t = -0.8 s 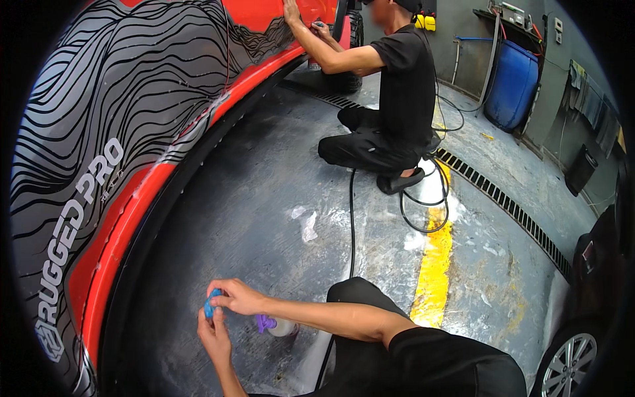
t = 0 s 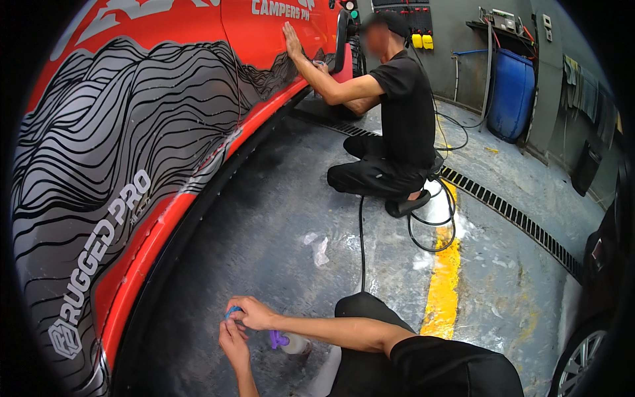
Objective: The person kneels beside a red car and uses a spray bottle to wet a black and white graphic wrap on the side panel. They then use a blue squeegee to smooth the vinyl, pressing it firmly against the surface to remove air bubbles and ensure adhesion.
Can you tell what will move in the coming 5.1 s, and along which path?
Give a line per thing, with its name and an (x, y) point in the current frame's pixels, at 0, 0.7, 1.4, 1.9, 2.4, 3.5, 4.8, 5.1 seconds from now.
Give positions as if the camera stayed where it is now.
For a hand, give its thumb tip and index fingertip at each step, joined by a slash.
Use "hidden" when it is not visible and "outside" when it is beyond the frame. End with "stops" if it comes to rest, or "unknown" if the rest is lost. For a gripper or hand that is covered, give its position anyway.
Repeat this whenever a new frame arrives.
small blue clay-like smoothing pad: (233, 312) (237, 312) (232, 318) (227, 320) (227, 319) (248, 321) (236, 311) (232, 319)
left hand: (229, 319)/(238, 322) (232, 319)/(236, 328) (227, 317)/(234, 326) (227, 318)/(233, 323) (230, 318)/(237, 321) (237, 316)/(251, 322) (237, 319)/(250, 325) (239, 327)/(248, 335)
right hand: (231, 315)/(229, 313) (234, 316)/(230, 317) (233, 309)/(235, 315) (232, 314)/(236, 321) (234, 317)/(240, 321) (240, 311)/(244, 311) (235, 312)/(239, 317) (229, 318)/(237, 324)

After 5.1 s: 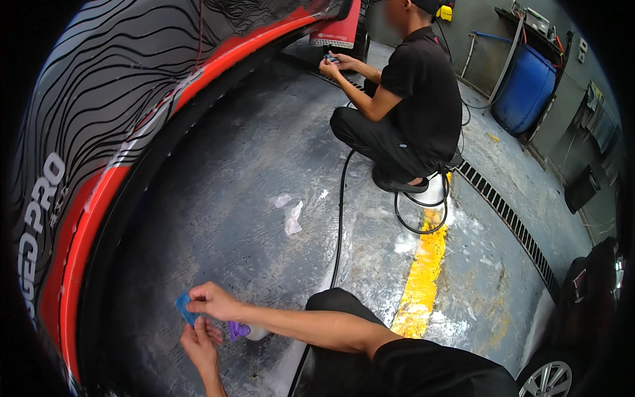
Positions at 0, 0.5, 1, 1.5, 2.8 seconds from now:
small blue clay-like smoothing pad: (187, 308) (189, 296) (194, 290) (229, 255) (75, 199)
left hand: (195, 318)/(205, 324) (195, 334)/(183, 328) unknown
right hand: (183, 307)/(192, 313) (186, 295)/(187, 299) (191, 294)/(187, 292) (224, 253)/(223, 247) (92, 218)/(54, 199)

